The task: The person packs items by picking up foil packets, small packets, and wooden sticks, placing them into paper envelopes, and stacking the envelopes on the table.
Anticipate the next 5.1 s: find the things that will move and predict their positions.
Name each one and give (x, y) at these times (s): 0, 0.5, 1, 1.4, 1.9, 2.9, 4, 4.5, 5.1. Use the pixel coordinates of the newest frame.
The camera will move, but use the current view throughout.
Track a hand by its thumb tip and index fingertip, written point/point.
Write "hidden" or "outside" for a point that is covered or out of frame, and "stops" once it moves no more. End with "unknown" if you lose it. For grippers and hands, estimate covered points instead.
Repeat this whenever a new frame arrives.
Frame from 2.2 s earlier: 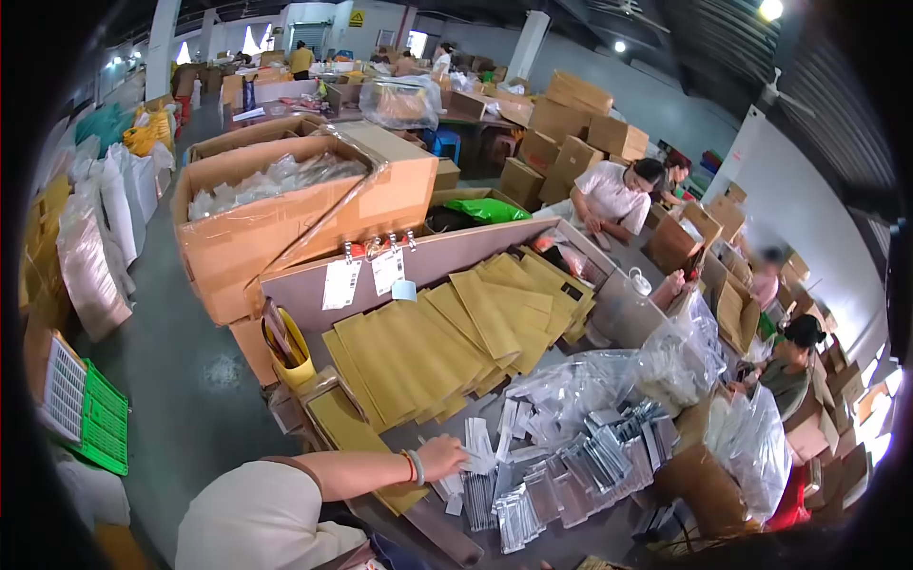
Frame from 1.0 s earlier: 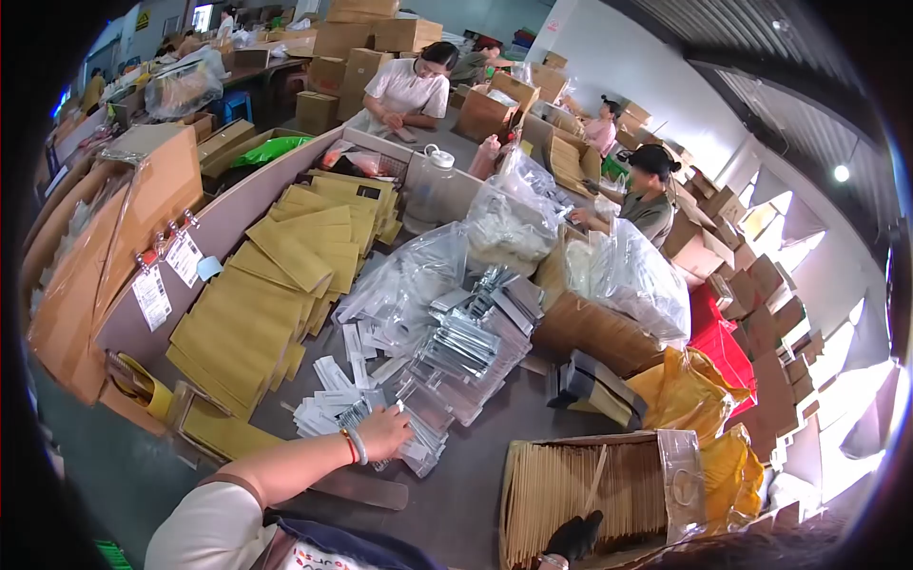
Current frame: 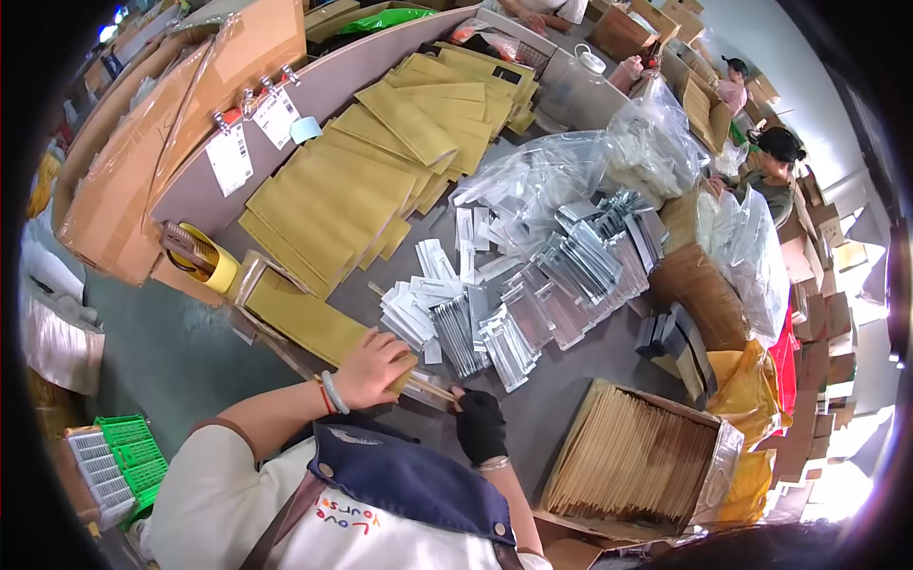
flat metal guide plate: (425, 395) (425, 395) (445, 389) (438, 394) (434, 391) (434, 391) (434, 391) (435, 382) (440, 383)
brown paper envelope: hidden hidden (312, 321) (313, 323) (311, 321) (311, 321) (333, 337) (322, 293) hidden
small white packet: hidden hidden hidden hidden (442, 288) (485, 377) hidden hidden hidden
left hand: (391, 401)/(412, 360) (403, 391)/(420, 384) (386, 362)/(382, 313) (390, 372)/(375, 314) (424, 296)/(431, 277) (467, 381)/(471, 371) (404, 397)/(423, 366) (376, 355)/(386, 353) (389, 373)/(382, 326)
right hand: (463, 409)/(461, 394) (434, 405)/(454, 381) (449, 418)/(477, 394) (439, 421)/(464, 395) (493, 402)/(514, 385) (605, 471)/(607, 474) (418, 394)/(425, 378) (440, 414)/(459, 402) (449, 413)/(480, 392)

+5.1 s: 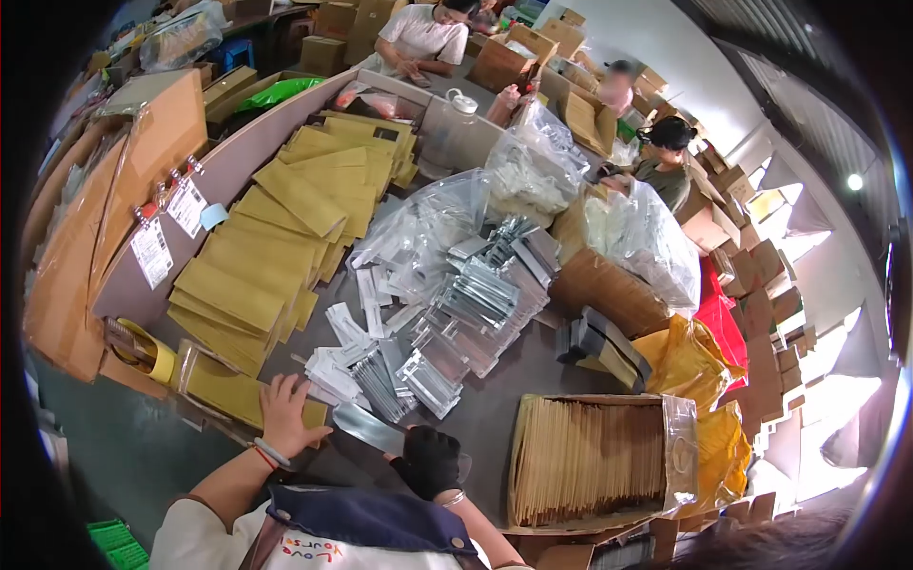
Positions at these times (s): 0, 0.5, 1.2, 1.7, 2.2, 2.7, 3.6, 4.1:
flat metal guide plate: (377, 433) (372, 446) (347, 437) (381, 444) (376, 442) stops
small white packet: hidden hidden hidden hidden hidden (345, 360) (355, 378) hidden
bunch of silver foil packets: (429, 385) (429, 385) (429, 385) (429, 385) (429, 385) (429, 385) (406, 374) (416, 367)
left hand: (327, 432)/(311, 391) (325, 430)/(300, 384) (325, 434)/(301, 382) (328, 437)/(304, 386) (323, 412)/(319, 372) (335, 391)/(341, 376) (349, 389)/(349, 383) (397, 416)/(399, 405)
right hand: (390, 457)/(412, 432) (384, 466)/(400, 437) (341, 452)/(357, 423) (390, 466)/(409, 439) (348, 448)/(358, 427) (450, 452)/(464, 434) (463, 382)/(472, 365) (576, 478)/(589, 475)

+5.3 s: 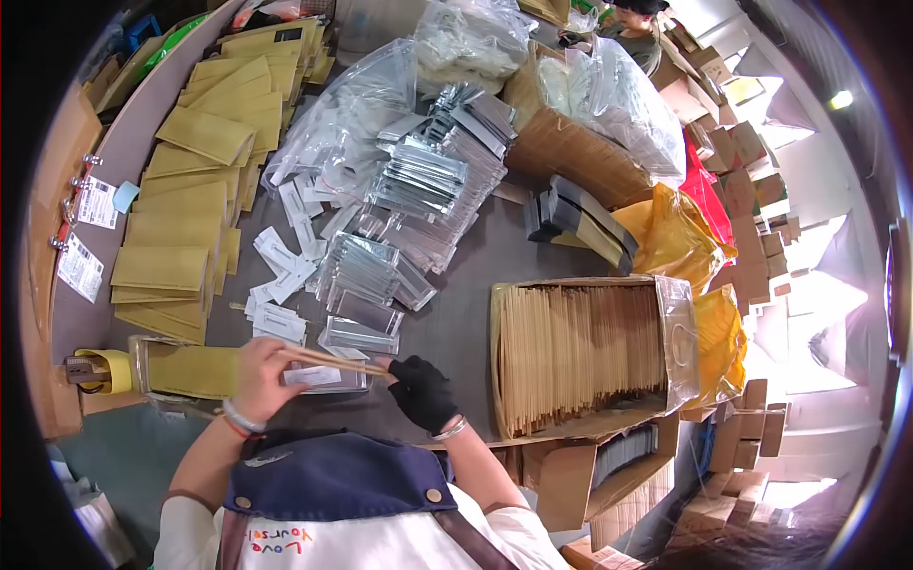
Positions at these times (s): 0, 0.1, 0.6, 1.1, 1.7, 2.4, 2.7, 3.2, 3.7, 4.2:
flat metal guide plate: (331, 382) (331, 382) (331, 382) (333, 363) (338, 379) (327, 375) stops
brown paper envelope: (204, 372) (209, 371) (236, 372) (183, 323) (155, 276) (155, 276) hidden hidden hidden hidden
small white packet: hidden hidden hidden hidden hidden (297, 286) (311, 284) (348, 312) (364, 320) (331, 365)
silver foil packet: hidden hidden hidden hidden hidden hidden hidden (369, 318) (375, 322) (342, 365)
pair of wooden sticks: (337, 362) (345, 377) (321, 376) hidden hidden hidden hidden hidden hidden hidden
pair of wooden sticks: hidden hidden hidden hidden hidden hidden hidden hidden (515, 340) (387, 337)
left hand: (302, 399)/(299, 362) (283, 405)/(275, 357) (302, 401)/(300, 353) (242, 358)/(250, 349) (281, 378)/(242, 332) (279, 301)/(281, 291) (286, 298)/(294, 281) (329, 315)/(328, 306) (349, 324)/(360, 299) (325, 373)/(317, 359)
right hand: (393, 377)/(386, 360) (393, 384)/(386, 368) (337, 386)/(334, 366) (358, 395)/(373, 361) (364, 406)/(369, 366) (461, 376)/(479, 355) (544, 381)/(559, 374) (544, 388)/(549, 391) (526, 383)/(523, 382) (435, 373)/(432, 356)

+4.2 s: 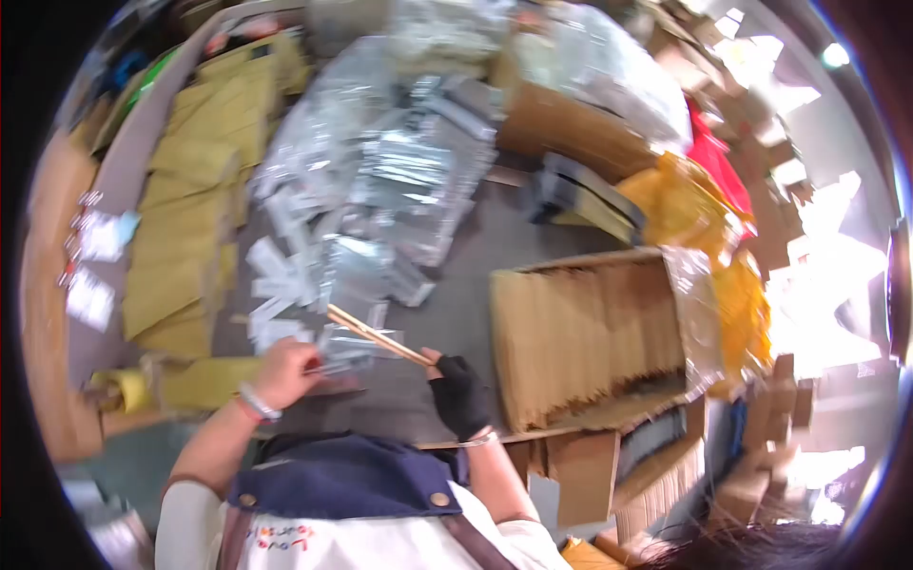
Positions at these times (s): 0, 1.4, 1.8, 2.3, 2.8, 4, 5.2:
brown paper envelope: hidden (194, 387) (208, 381) stops
small white packet: hidden hidden hidden (298, 328) (290, 317) (355, 330) (332, 376)
silver foil packet: hidden (371, 342) (371, 342) (371, 342) (371, 342) (368, 340) (354, 376)
left hand: (323, 377)/(314, 364) (250, 367)/(230, 329) (286, 387)/(248, 345) (287, 334)/(286, 318) (294, 329)/(289, 322) (342, 342)/(343, 325) (322, 391)/(324, 370)
right hand: (432, 370)/(427, 352) (364, 394)/(373, 359) (350, 409)/(353, 371) (490, 366)/(502, 353) (584, 378)/(588, 381) (576, 384)/(578, 385) (524, 482)/(530, 479)

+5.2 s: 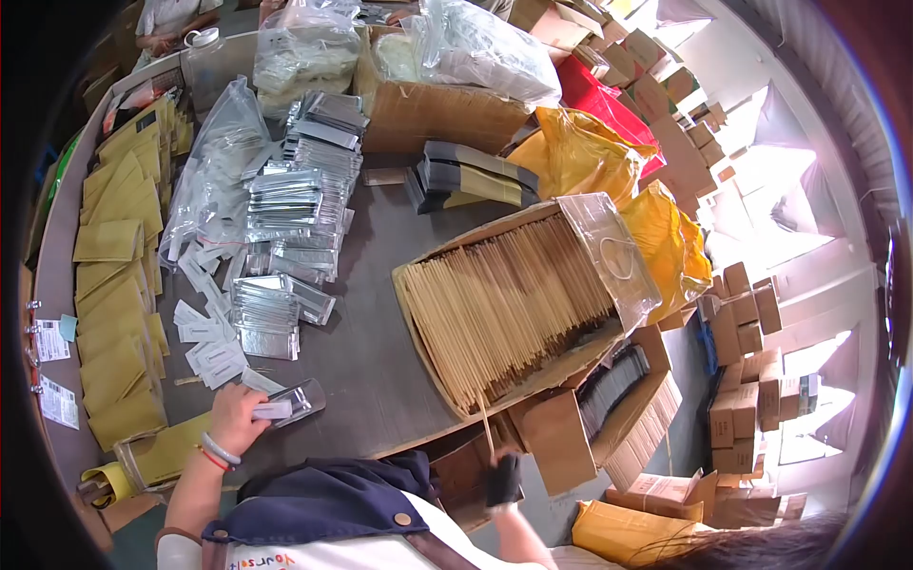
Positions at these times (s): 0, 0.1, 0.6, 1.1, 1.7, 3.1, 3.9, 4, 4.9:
flat metal guide plate: (297, 403) (297, 403) (297, 403) (297, 403) (297, 403) hidden (275, 429) (274, 431) (265, 431)
brown paper envelope: (178, 446) (178, 446) (178, 446) (173, 454) (175, 451) (119, 406) hidden hidden hidden
silver foil packet: (291, 405) (290, 405) (280, 416) (276, 418) (276, 418) hidden hidden hidden hidden
single wooden stick: (488, 430) (491, 469) hidden hidden hidden hidden hidden hidden hidden
left hand: (267, 428)/(262, 407) (267, 430)/(261, 407) (256, 437)/(244, 419) (242, 440)/(230, 425) (248, 462)/(223, 425) (171, 407)/(169, 401) (248, 456)/(238, 421) (251, 457)/(237, 418) (240, 432)/(206, 409)
right hand: (492, 464)/(496, 459) (488, 504)/(498, 499) (482, 348)/(495, 334) (482, 328)/(494, 316) (328, 407)/(324, 383) unknown

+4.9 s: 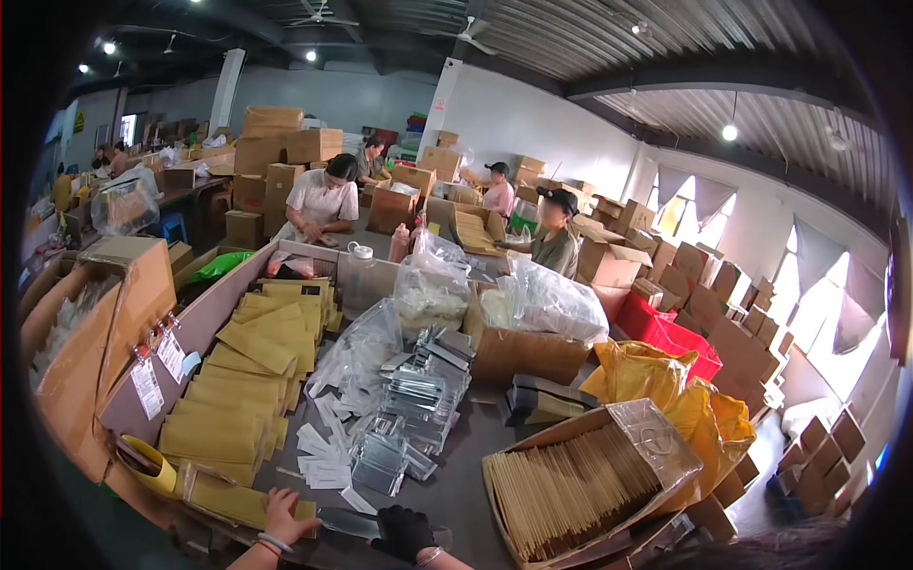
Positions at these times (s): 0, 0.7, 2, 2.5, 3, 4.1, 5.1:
flat metal guide plate: (352, 524) (353, 522) (357, 525) (357, 525) (357, 525) (357, 525) (350, 506)
brown paper envelope: (245, 504) (245, 505) (246, 511) (246, 511) (246, 511) (253, 507) (211, 432)
small white packet: hidden hidden (327, 472) hidden hidden (342, 520) hidden
left hand: (320, 524)/(296, 497) (320, 525)/(298, 496) (317, 477)/(322, 470) (355, 495)/(352, 492) unknown
right hand: (372, 541)/(384, 519) (373, 540)/(381, 515) (394, 500)/(391, 467) (545, 499)/(556, 492) unknown

